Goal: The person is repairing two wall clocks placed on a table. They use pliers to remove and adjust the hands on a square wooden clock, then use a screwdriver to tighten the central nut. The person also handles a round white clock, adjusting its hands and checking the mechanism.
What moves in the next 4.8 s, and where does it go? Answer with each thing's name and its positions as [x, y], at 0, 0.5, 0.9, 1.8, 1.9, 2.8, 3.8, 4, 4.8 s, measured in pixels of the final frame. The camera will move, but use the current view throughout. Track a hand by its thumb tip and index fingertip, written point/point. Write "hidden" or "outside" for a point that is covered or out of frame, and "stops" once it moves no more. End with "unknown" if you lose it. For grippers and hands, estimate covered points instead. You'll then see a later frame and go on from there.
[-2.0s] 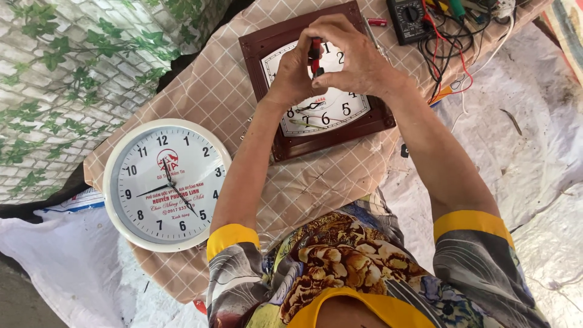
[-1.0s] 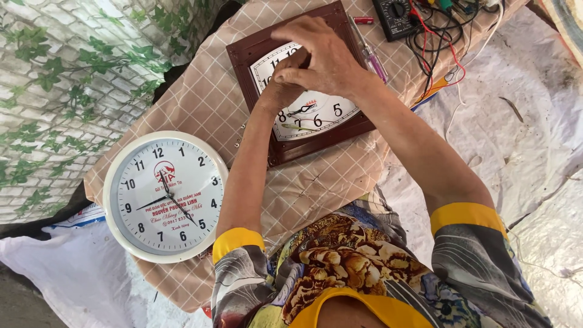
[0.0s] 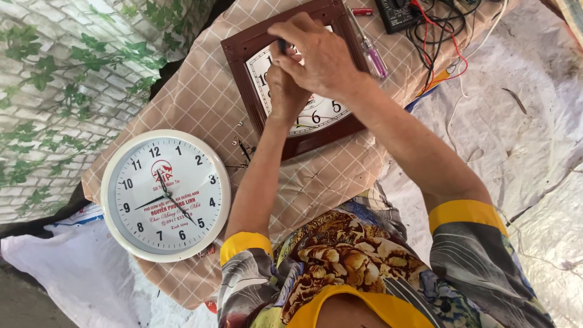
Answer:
red and black pliers: [288, 51] [291, 63] hidden hidden hidden [280, 61] [284, 61] [286, 62] [292, 65]
left hand: [320, 67]/[296, 47] [322, 77]/[305, 42] [311, 78]/[285, 38] [312, 79]/[303, 68] [317, 77]/[310, 67] [305, 77]/[306, 71] [320, 74]/[314, 65] [318, 70]/[313, 58] [320, 74]/[285, 51]
right hand: [277, 58]/[272, 31] [286, 40]/[274, 44] [279, 33]/[273, 40] [266, 34]/[262, 33] [267, 33]/[263, 32] [258, 57]/[269, 48] [279, 71]/[266, 58] [268, 63]/[267, 61] [266, 43]/[271, 48]

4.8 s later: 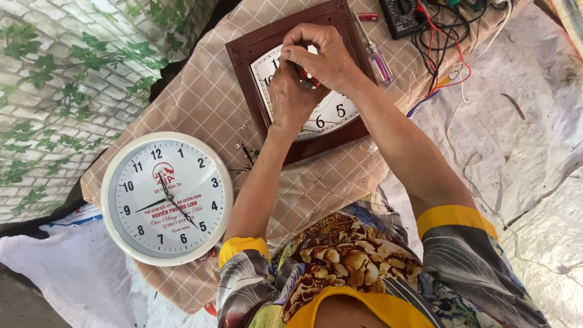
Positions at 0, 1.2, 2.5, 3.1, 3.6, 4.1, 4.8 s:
red and black pliers: [303, 71] [303, 65] [307, 61] [307, 63] [307, 55] [310, 59] [302, 79]
left hand: [330, 80]/[296, 56] [321, 88]/[307, 56] [313, 88]/[318, 59] [310, 88]/[305, 46] [320, 61]/[321, 51] [318, 69]/[323, 60] [292, 74]/[292, 78]
right hand: [280, 50]/[284, 55] [317, 86]/[293, 33] [284, 81]/[307, 30] [285, 84]/[302, 32] [284, 73]/[308, 29] [283, 73]/[317, 31] [320, 64]/[320, 51]

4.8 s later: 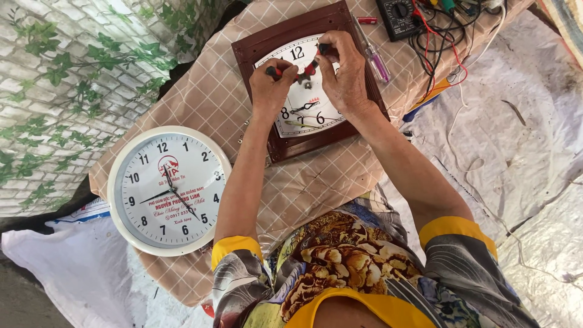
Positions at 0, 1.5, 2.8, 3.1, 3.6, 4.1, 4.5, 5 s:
red and black pliers: [303, 71] [305, 67] [301, 59] [301, 61] [301, 59] [308, 56] [312, 55] [304, 75]
left hand: [295, 68]/[294, 71] [316, 81]/[297, 36] [313, 82]/[302, 39] [312, 83]/[300, 36] [311, 86]/[305, 42] [311, 83]/[315, 50] [311, 84]/[324, 47] [297, 74]/[297, 72]
right hand: [321, 55]/[320, 43] [320, 61]/[325, 58] [297, 73]/[306, 29] [308, 79]/[287, 24] [301, 79]/[292, 24] [298, 76]/[307, 21] [293, 69]/[323, 20] [316, 56]/[308, 45]

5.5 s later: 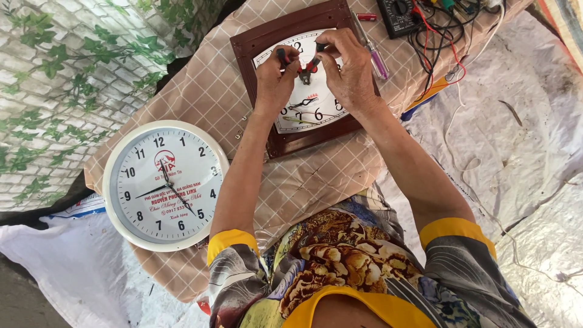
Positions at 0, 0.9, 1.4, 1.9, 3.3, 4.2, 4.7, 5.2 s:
red and black pliers: [304, 67] [302, 65] [304, 61] [300, 56] [307, 49] [307, 58] [311, 53] [307, 46]
left hand: [296, 63]/[297, 57] [323, 76]/[289, 32] [325, 63]/[294, 43] [316, 71]/[301, 43] [309, 65]/[318, 36] [320, 76]/[319, 61] [329, 64]/[328, 63] [329, 68]/[315, 27]
right hand: [319, 51]/[318, 42] [318, 52]/[319, 43] [315, 51]/[320, 47] [305, 57]/[313, 52] [291, 65]/[313, 15] [285, 55]/[300, 43] [301, 47]/[297, 23] [291, 47]/[289, 48]

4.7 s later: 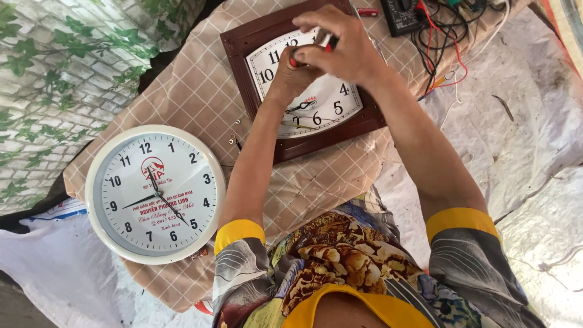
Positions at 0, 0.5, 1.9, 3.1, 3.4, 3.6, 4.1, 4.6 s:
red and black pliers: [310, 55] [306, 45] [298, 55] [304, 92] [302, 163] [296, 183] [268, 188] [259, 187]
left hand: [328, 65]/[327, 65] [328, 70]/[313, 25] [315, 75]/[299, 42] [300, 97]/[307, 67] [309, 172]/[316, 140] [321, 191]/[322, 175] [278, 199]/[283, 194] [266, 204]/[274, 193]
right hand: [300, 51]/[295, 24] [290, 52]/[286, 53] [296, 20]/[285, 30] [325, 71]/[308, 65] [331, 142]/[319, 136] [320, 172]/[311, 160] [296, 181]/[286, 171] [284, 180]/[273, 167]

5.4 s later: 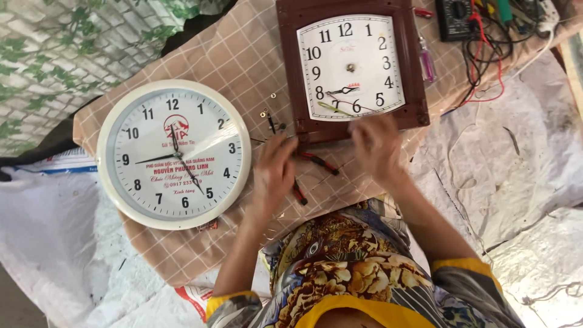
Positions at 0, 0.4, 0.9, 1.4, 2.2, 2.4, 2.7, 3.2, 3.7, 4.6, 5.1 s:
left hand: [289, 157]/[299, 139] [305, 114]/[289, 92] [309, 120]/[290, 97] [308, 120]/[291, 98] [312, 123]/[291, 100] stops
right hand: [351, 124]/[350, 127] [352, 73]/[351, 59] [348, 67]/[353, 67] [348, 69]/[351, 66] [353, 63]/[358, 64] [355, 61]/[355, 64] [349, 69]/[352, 67] [350, 63]/[356, 65] [354, 66]/[353, 66] [345, 67]/[354, 65] [345, 62]/[357, 64]

